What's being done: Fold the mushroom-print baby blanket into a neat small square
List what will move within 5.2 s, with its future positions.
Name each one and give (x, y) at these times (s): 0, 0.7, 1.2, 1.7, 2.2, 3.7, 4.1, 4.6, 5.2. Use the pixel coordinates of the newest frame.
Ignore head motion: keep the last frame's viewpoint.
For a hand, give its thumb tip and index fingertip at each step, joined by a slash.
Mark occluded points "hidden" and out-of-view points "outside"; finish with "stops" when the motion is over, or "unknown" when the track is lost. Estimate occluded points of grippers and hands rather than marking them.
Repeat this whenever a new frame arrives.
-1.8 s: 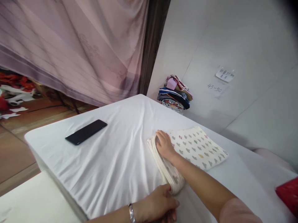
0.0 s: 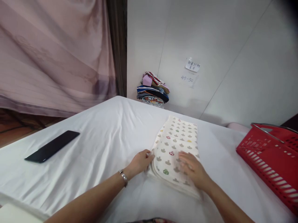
cream mushroom-print baby blanket: (179, 144) (179, 144) (188, 155) (192, 153) (188, 148) (184, 143) stops
left hand: (154, 155)/(152, 155) (156, 149)/(153, 143) (170, 176)/(168, 173) (161, 132)/(168, 129) (156, 126)/(158, 127) (149, 146)/(143, 149) (150, 146)/(143, 150) (149, 154)/(145, 154) (149, 154)/(148, 151)
right hand: (183, 164)/(177, 157) (169, 194)/(163, 172) (231, 196)/(217, 184) (179, 195)/(181, 179) (191, 191)/(188, 175) (182, 166)/(175, 158) stops

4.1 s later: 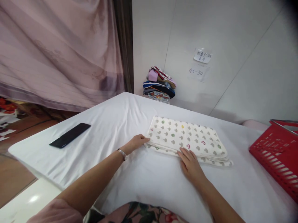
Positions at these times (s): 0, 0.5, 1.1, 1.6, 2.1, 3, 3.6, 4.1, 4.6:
cream mushroom-print baby blanket: (187, 138) (187, 139) (186, 139) (186, 139) (185, 138) (180, 135) stops
left hand: (151, 139)/(146, 143) (150, 146)/(147, 147) (150, 147)/(150, 144) (146, 141)/(142, 146) (149, 144)/(144, 146) (158, 146)/(158, 146) (170, 146)/(168, 148) (168, 145)/(168, 147) (164, 149)/(165, 149)
right hand: (183, 161)/(177, 152) (183, 161)/(177, 152) (183, 161)/(177, 153) (183, 161)/(177, 153) (183, 161)/(177, 153) (187, 160)/(181, 151) (191, 151)/(188, 152) (194, 151)/(191, 153) (197, 157)/(192, 153)

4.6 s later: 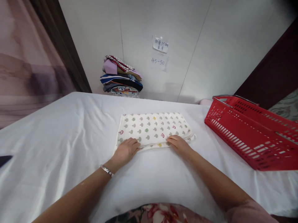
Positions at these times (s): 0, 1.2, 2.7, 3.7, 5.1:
left hand: (139, 148)/(140, 148) (150, 142)/(152, 141) (155, 143)/(159, 142) (156, 143)/(159, 143) (151, 146)/(151, 146)
right hand: (171, 143)/(166, 142) (186, 139)/(181, 135) (193, 137)/(187, 134) (189, 140)/(182, 136) (172, 144)/(166, 139)

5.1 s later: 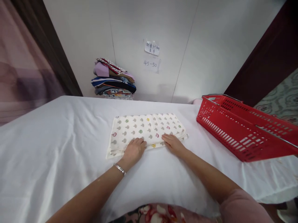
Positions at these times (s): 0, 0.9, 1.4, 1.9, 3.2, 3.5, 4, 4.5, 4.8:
left hand: (144, 146)/(145, 146) (139, 149)/(139, 150) (128, 139)/(127, 134) (126, 141)/(125, 135) (128, 115)/(125, 118) (128, 115)/(123, 119) (131, 123)/(128, 118) (130, 123)/(126, 118) (115, 137)/(113, 132)
right hand: (166, 143)/(160, 138) (164, 148)/(157, 142) (150, 139)/(148, 132) (145, 127)/(145, 120) (167, 112)/(169, 114) (169, 112)/(171, 115) (160, 118)/(161, 114) (156, 123)/(157, 119) (168, 130)/(167, 126)

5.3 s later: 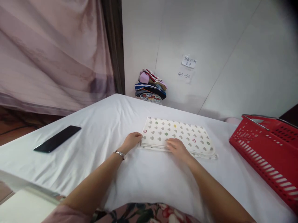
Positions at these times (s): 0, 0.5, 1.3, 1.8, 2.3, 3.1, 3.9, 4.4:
left hand: (142, 137)/(142, 138) (138, 145)/(138, 147) (137, 147)/(136, 150) (136, 145)/(138, 146) (140, 145)/(139, 146) (144, 144)/(145, 147) (144, 146)/(145, 145) (144, 144)/(144, 147)
right hand: (169, 144)/(165, 145) (146, 147)/(145, 145) (142, 145)/(141, 146) (141, 149)/(140, 146) (158, 145)/(155, 147) (161, 144)/(160, 147) (160, 147)/(158, 148) (162, 149)/(160, 147)

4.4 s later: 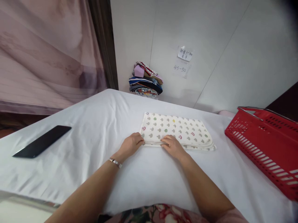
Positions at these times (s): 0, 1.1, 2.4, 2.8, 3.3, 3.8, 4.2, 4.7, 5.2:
cream mushroom-print baby blanket: (176, 130) (175, 130) (171, 130) (171, 130) (168, 130) (173, 130) (172, 131) (171, 136) (170, 137)
left hand: (143, 141)/(143, 144) (151, 142)/(153, 141) (151, 141)/(153, 140) (173, 143)/(175, 143) (178, 143)/(180, 143) (157, 132)/(156, 133) (148, 129)/(143, 125) (143, 131)/(137, 125) (140, 128)/(136, 124)
right hand: (163, 144)/(160, 142) (178, 144)/(176, 144) (195, 146)/(191, 144) (195, 146)/(192, 143) (209, 148)/(204, 142) (206, 138)/(207, 134) (203, 139)/(206, 140) (201, 144)/(203, 135) (164, 124)/(166, 119)

